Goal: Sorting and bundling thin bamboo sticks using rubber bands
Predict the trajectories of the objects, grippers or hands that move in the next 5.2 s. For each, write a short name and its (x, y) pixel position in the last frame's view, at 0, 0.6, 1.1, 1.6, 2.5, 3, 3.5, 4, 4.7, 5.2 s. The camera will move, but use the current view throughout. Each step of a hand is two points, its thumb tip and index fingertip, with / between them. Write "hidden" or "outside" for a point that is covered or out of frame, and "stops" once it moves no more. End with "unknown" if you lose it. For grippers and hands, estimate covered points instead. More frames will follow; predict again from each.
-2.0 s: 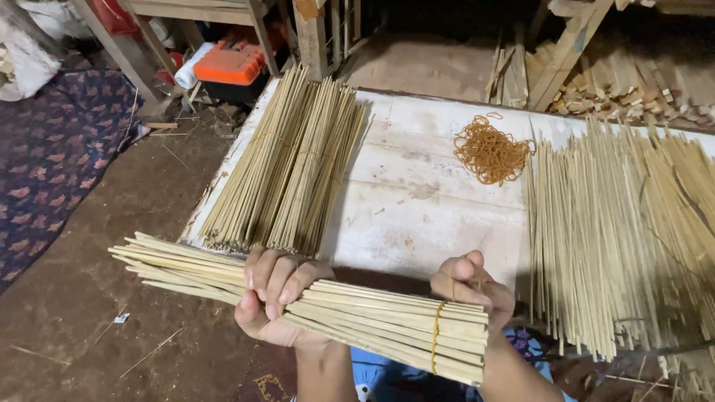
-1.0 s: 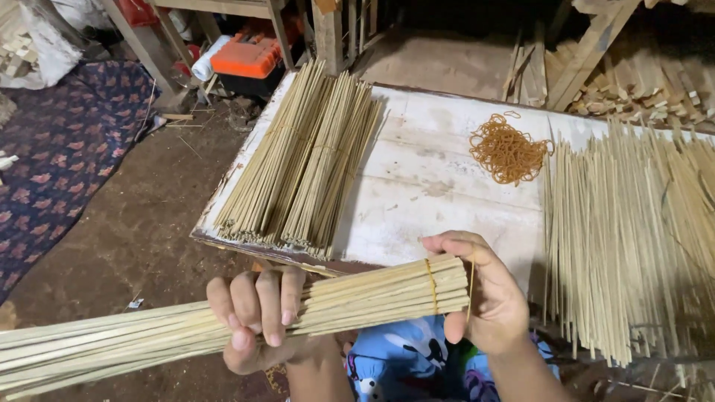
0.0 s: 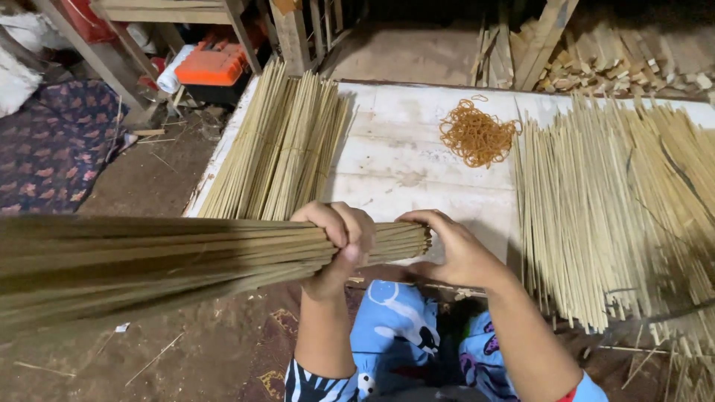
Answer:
bundle of bamboo sticks: (302, 251) (298, 178) (316, 214) (364, 224) (399, 240) (407, 231) (375, 232) (414, 238) (450, 249) (397, 225)
orange rubber band: hidden hidden hidden (487, 203) (539, 225) (524, 221) (476, 220) (492, 233) (473, 247) (427, 224)
left hand: (360, 245)/(337, 244) (370, 188)/(345, 170) (258, 193)/(245, 192) (252, 230)/(253, 231) (302, 248)/(291, 228) (309, 230)/(305, 223) (285, 225)/(284, 223) (313, 224)/(313, 224) (328, 217)/(332, 224) (294, 212)/(300, 220)
right hand: (413, 271)/(406, 219) (399, 253)/(395, 212) (398, 232)/(406, 194) (553, 200)/(502, 171) (492, 239)/(489, 221) (557, 210)/(532, 203) (488, 274)/(445, 184) (499, 237)/(489, 225) (475, 258)/(470, 239) (523, 260)/(497, 199)

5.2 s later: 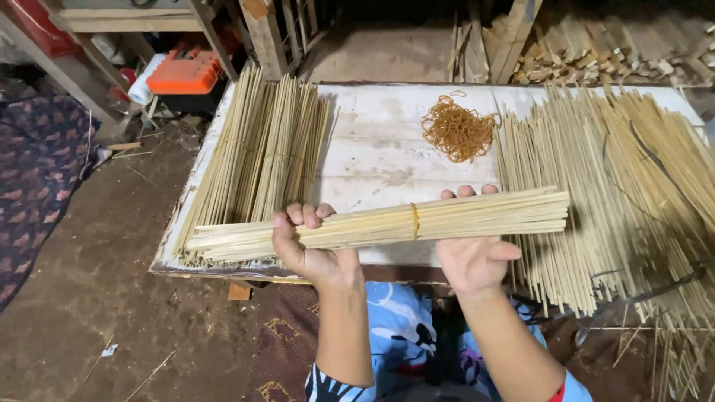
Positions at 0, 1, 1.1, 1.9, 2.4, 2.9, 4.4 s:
bundle of bamboo sticks: (385, 224) (345, 210) (328, 204) (401, 173) (397, 174) (416, 177) (409, 170)
orange rubber band: (416, 221) (381, 208) (375, 207) (405, 184) (401, 190) (415, 202) (409, 177)
left hand: (282, 218)/(288, 225) (267, 189)/(274, 198) (271, 170)/(275, 176) (436, 185)/(421, 183) (443, 198)/(416, 189) (450, 211)/(418, 201) (432, 185)/(394, 158)
right hand: (510, 251)/(482, 192) (523, 251)/(555, 203) (520, 256)/(587, 190) (408, 284)/(409, 248) (417, 290)/(413, 240) (407, 157)/(437, 113) (438, 187)/(435, 168)

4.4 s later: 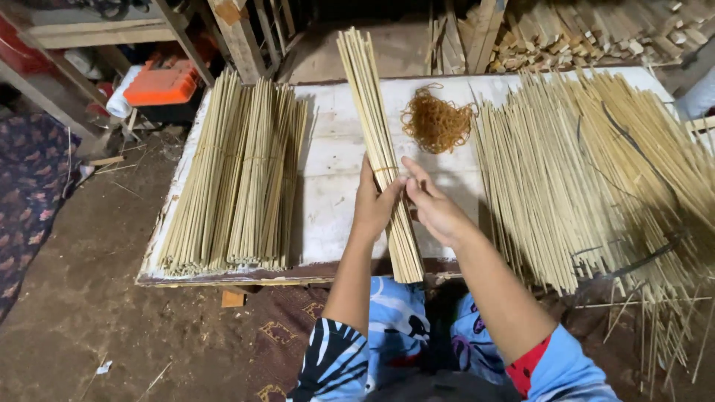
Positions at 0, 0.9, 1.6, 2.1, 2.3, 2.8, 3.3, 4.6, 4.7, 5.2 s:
bundle of bamboo sticks: (383, 162) (422, 114) (431, 123) (430, 112) (428, 110) (421, 128) (377, 151) (226, 160) (222, 160) (217, 159)
orange rubber band: (384, 169) (421, 120) hidden hidden hidden (421, 129) (377, 143) hidden hidden hidden
left hand: (406, 175)/(369, 151) (412, 190)/(403, 184) (438, 239)/(419, 207) (457, 190)/(409, 163) (457, 201)/(410, 169) (407, 161)/(398, 159) (371, 166)/(369, 153) (208, 186)/(212, 170) (192, 191)/(186, 176) (191, 221)/(191, 208)
right hand: (411, 176)/(410, 157) (400, 180)/(428, 145) (416, 127)/(414, 143) (421, 106)/(430, 110) (420, 105)/(429, 112) (414, 162)/(437, 132) (376, 169)/(383, 145) (217, 191)/(219, 159) (214, 190)/(220, 158) (216, 191)/(211, 166)

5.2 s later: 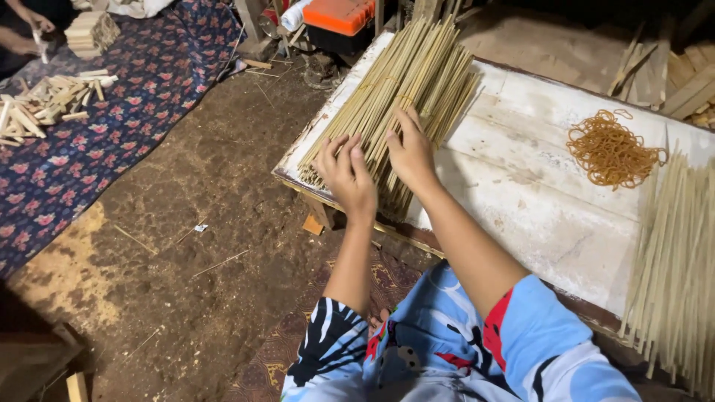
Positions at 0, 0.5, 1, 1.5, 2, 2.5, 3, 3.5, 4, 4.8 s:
pair of thin bamboo sticks: hidden hidden hidden hidden hidden hidden hidden outside (569, 195) (506, 191)
left hand: (356, 145)/(359, 134) (362, 152)/(369, 143) (366, 158)/(378, 152) (369, 158)/(376, 160) (410, 150)/(409, 139) (592, 229)/(597, 210) (653, 293)/(664, 274) outside/(708, 277) (549, 241)/(554, 216) (623, 277)/(628, 256)
right hand: (390, 129)/(394, 104) (430, 113)/(425, 90) (451, 9)/(461, 0) (426, 26)/(442, 9) (402, 132)/(399, 110) (587, 232)/(595, 214) (682, 289)/(691, 278) outside (559, 231)/(572, 205) (659, 269)/(670, 257)

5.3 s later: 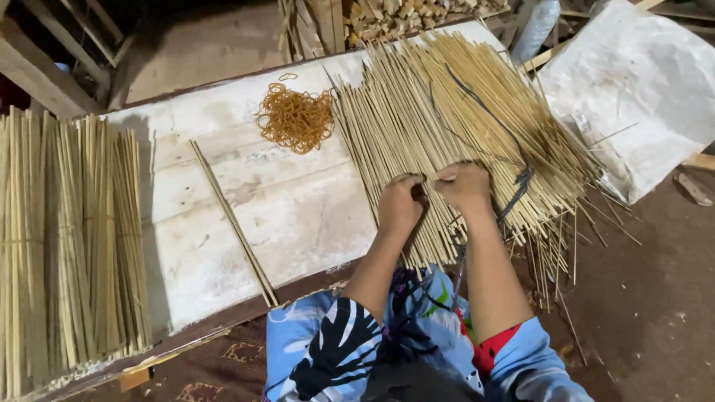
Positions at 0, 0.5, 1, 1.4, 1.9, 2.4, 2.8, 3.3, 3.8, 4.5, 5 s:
pair of thin bamboo sticks: hidden hidden hidden (411, 117) (346, 147) (231, 214) (225, 212) (219, 221) stops
left hand: (421, 201)/(423, 181) (419, 200)/(419, 182) (419, 195)/(419, 181) (422, 180)/(414, 170) (355, 209)/(345, 188) (261, 280)/(246, 261) (258, 284)/(245, 268) (310, 238)/(312, 219) (431, 204)/(432, 186) (436, 206)/(432, 189) (436, 207)/(433, 190)
right hand: (437, 187)/(439, 180) (437, 185)/(440, 180) (439, 185)/(444, 179) (438, 191)/(434, 184) (364, 220)/(361, 191) (279, 282)/(263, 260) (281, 286)/(263, 267) (331, 240)/(322, 221) (445, 205)/(453, 188) (449, 190)/(457, 181) (443, 200)/(448, 189)

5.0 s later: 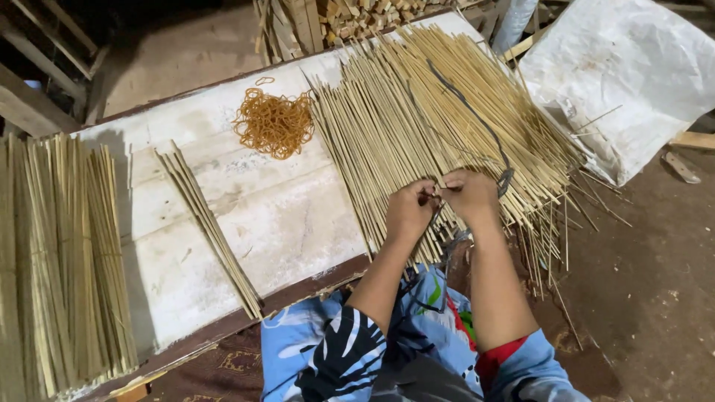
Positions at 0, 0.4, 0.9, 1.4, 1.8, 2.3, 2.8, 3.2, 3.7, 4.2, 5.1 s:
pair of thin bamboo sticks: (433, 156) (464, 103) (445, 108) (238, 201) (215, 219) (226, 225) stops
pair of thin bamboo sticks: hidden hidden hidden hidden hidden hidden hidden (424, 130) (437, 125) (428, 137) (347, 157)
left hand: (434, 202)/(431, 185) (436, 202)/(431, 188) (430, 191)/(426, 176) (267, 281)/(245, 259) (245, 301)/(228, 285) (329, 235)/(320, 217) (431, 189)/(427, 174) (435, 184)/(428, 173) (437, 174)/(435, 162) (430, 191)/(427, 175) (366, 220)/(356, 193)
right hand: (441, 194)/(446, 183) (456, 157)/(464, 144) (428, 175)/(435, 158) (277, 256)/(273, 225) (242, 276)/(234, 253) (340, 210)/(336, 193) (438, 185)/(438, 177) (445, 176)/(449, 170) (439, 186)/(441, 180) (447, 202)/(447, 185) (375, 237)/(373, 209)

